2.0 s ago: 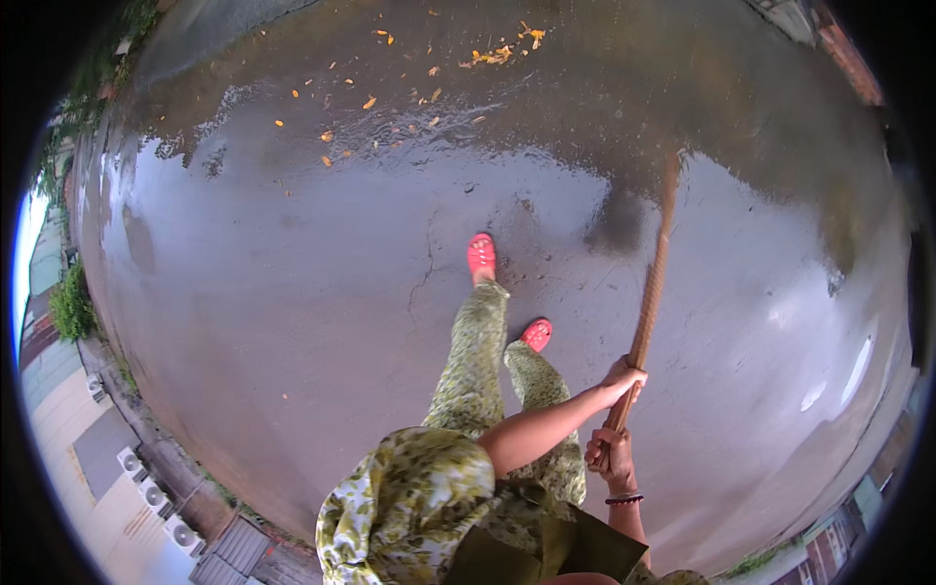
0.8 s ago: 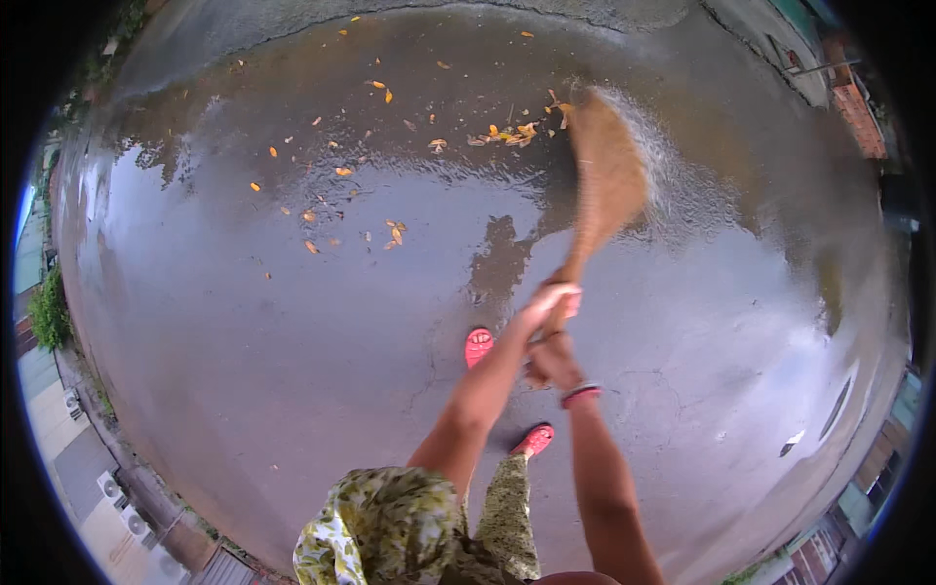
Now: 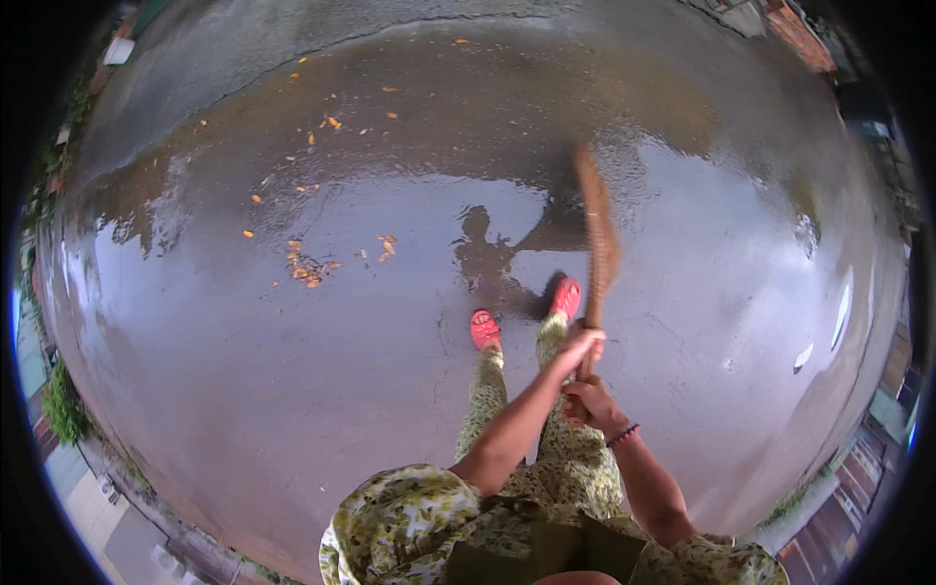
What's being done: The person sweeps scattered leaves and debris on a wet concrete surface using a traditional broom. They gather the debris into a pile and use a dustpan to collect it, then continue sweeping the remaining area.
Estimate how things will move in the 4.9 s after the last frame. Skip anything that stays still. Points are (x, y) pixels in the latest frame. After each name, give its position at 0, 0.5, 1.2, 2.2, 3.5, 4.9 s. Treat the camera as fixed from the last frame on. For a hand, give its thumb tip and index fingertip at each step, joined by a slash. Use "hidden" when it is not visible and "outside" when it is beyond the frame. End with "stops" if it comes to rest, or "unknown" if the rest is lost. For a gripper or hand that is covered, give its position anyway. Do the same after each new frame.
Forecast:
straw broom: (600, 256) (539, 168) (511, 112) (346, 146) (366, 93) (259, 48)
left hand: (601, 336)/(596, 339) (607, 280)/(595, 274) (548, 173)/(547, 176) (402, 166)/(391, 169) (408, 124)/(410, 127) (290, 51)/(286, 63)
right hand: (564, 394)/(566, 395) (628, 353)/(621, 336) (569, 225)/(572, 217) (415, 214)/(419, 212) (395, 176)/(400, 174) (297, 76)/(300, 76)

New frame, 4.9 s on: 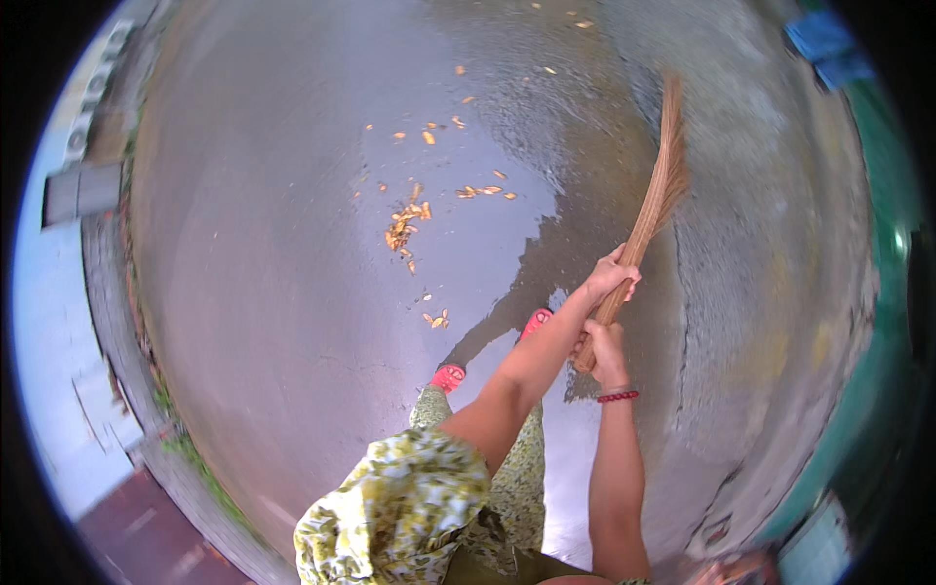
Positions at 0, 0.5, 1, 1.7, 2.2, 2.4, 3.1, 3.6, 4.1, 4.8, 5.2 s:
straw broom: (654, 212) (629, 266) (402, 210) (314, 242) (323, 424) (317, 352) (260, 321) (260, 260) (253, 275) (279, 256) (272, 89)
left hand: (631, 279)/(624, 244) (602, 369)/(591, 325) (409, 316)/(408, 279) (312, 314)/(322, 288) (302, 433)/(303, 430) (283, 355)/(281, 354) (242, 330)/(247, 328) (222, 304)/(229, 297) (234, 292)/(232, 290) (260, 261)/(260, 259) (250, 137)/(254, 135)
right hand: (575, 329)/(578, 322) (541, 430)/(548, 422) (338, 371)/(341, 375) (256, 343)/(260, 345) (262, 416)/(260, 419) (240, 346)/(243, 345) (206, 306)/(204, 310) (176, 307)/(183, 306) (191, 297)/(195, 296) (231, 232)/(231, 232) (205, 148)/(209, 150)

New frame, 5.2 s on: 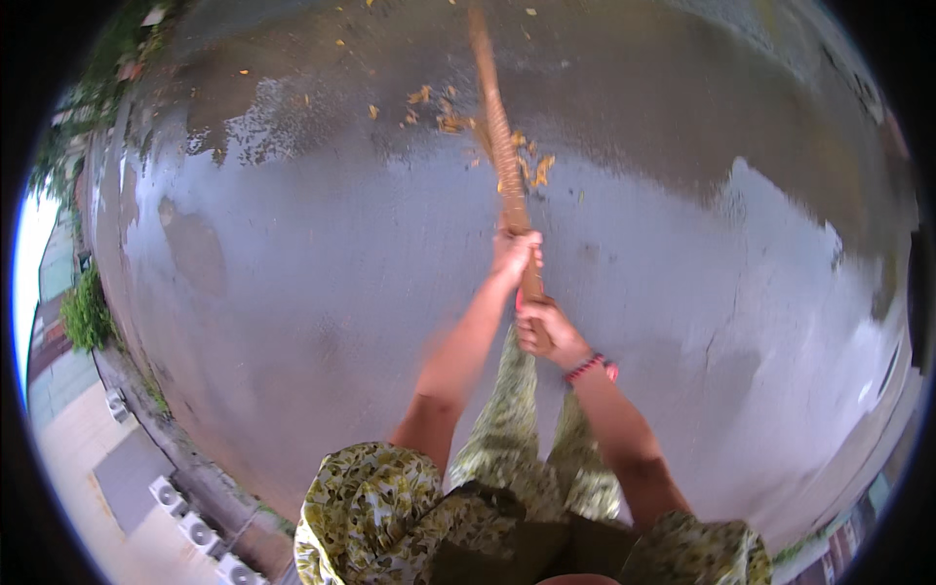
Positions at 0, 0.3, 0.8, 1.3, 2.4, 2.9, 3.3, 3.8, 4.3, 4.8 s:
straw broom: (503, 154) (637, 284) (546, 264) (601, 372) (629, 391) (511, 327) (655, 417) (672, 365) (652, 261) (410, 152)
left hand: (536, 242)/(530, 239) (622, 360)/(619, 341) (551, 363)/(541, 347) (551, 420)/(548, 419) (599, 467)/(595, 458) (529, 397)/(524, 401) (618, 453)/(613, 453) (646, 425)/(641, 427) (618, 301)/(612, 304) (454, 227)/(448, 227)
right hand: (519, 320)/(522, 317) (573, 412)/(574, 410) (535, 442)/(534, 428) (519, 457)/(516, 456) (564, 506)/(569, 491) (518, 458)/(519, 439) (579, 473)/(579, 473) (609, 464)/(615, 454) (569, 314)/(571, 318) (436, 292)/(441, 281)

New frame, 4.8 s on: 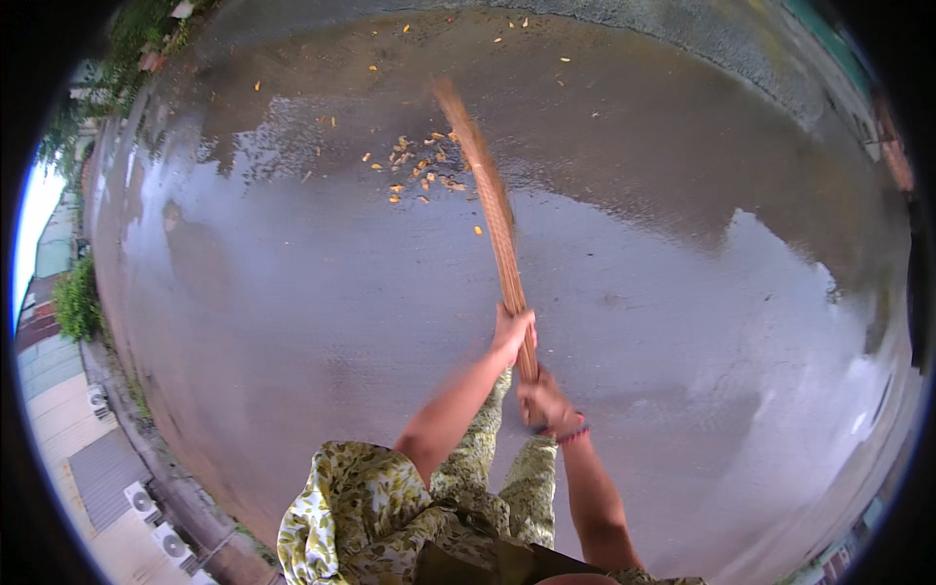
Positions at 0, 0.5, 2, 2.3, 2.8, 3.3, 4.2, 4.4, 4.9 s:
straw broom: (497, 222) (448, 254) (610, 73) (546, 55) (513, 33) outside outside (473, 11) outside
left hand: (536, 315)/(527, 312) (486, 323)/(465, 302) (633, 128)/(631, 132) (623, 94)/(615, 98) (553, 73)/(553, 77) (614, 13)/(612, 16) (566, 15)/(565, 18) (536, 34)/(534, 38) outside
right hand: (518, 390)/(521, 374) (470, 389)/(474, 391) (623, 159)/(628, 164) (652, 125)/(650, 124) (559, 90)/(562, 90) (603, 27)/(604, 28) (552, 25)/(555, 26) (543, 40)/(537, 43) outside/(539, 3)

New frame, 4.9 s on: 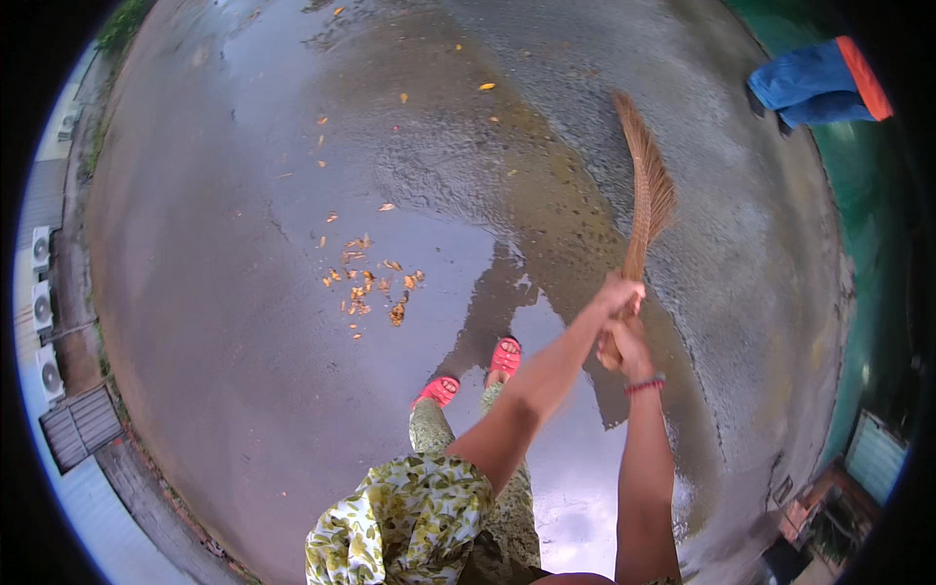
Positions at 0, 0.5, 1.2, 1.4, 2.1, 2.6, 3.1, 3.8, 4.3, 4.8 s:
straw broom: (646, 208) (485, 175) (510, 134) (547, 151) (553, 151) (668, 86) (500, 120) (518, 195) (403, 248) (343, 381)
left hand: (641, 292)/(634, 284) (546, 277)/(518, 256) (555, 200)/(546, 191) (616, 235)/(589, 214) (628, 263)/(596, 235) (404, 363)/(396, 345) (540, 209)/(514, 218) (561, 274)/(515, 245) (461, 330)/(432, 296) (330, 422)/(336, 417)
right hand: (599, 330)/(599, 324) (553, 335)/(544, 321) (546, 242)/(541, 220) (617, 282)/(609, 256) (627, 318)/(619, 295) (635, 161)/(637, 164) (601, 254)/(597, 239) (556, 378)/(560, 373) (430, 426)/(434, 421) (270, 432)/(268, 436)

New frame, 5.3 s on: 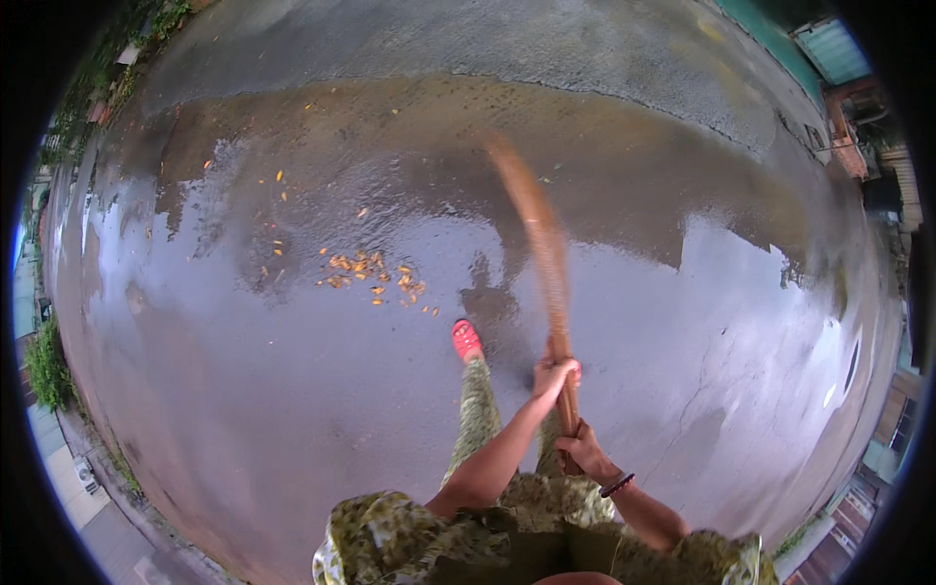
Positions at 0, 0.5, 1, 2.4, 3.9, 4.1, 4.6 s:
straw broom: (547, 263) (500, 308) (634, 303) (792, 116) (823, 100) (841, 130) (848, 235)
left hand: (575, 358)/(565, 337) (535, 325)/(532, 328) (627, 325)/(624, 330) (789, 98)/(795, 103) (822, 98)/(823, 99) (839, 126)/(840, 128) (845, 226)/(841, 227)
right hand: (559, 432)/(563, 423) (584, 387)/(586, 386) (734, 392)/(718, 389) (817, 281)/(817, 285) (840, 145)/(838, 145) (828, 140)/(828, 146) (826, 118)/(825, 122)

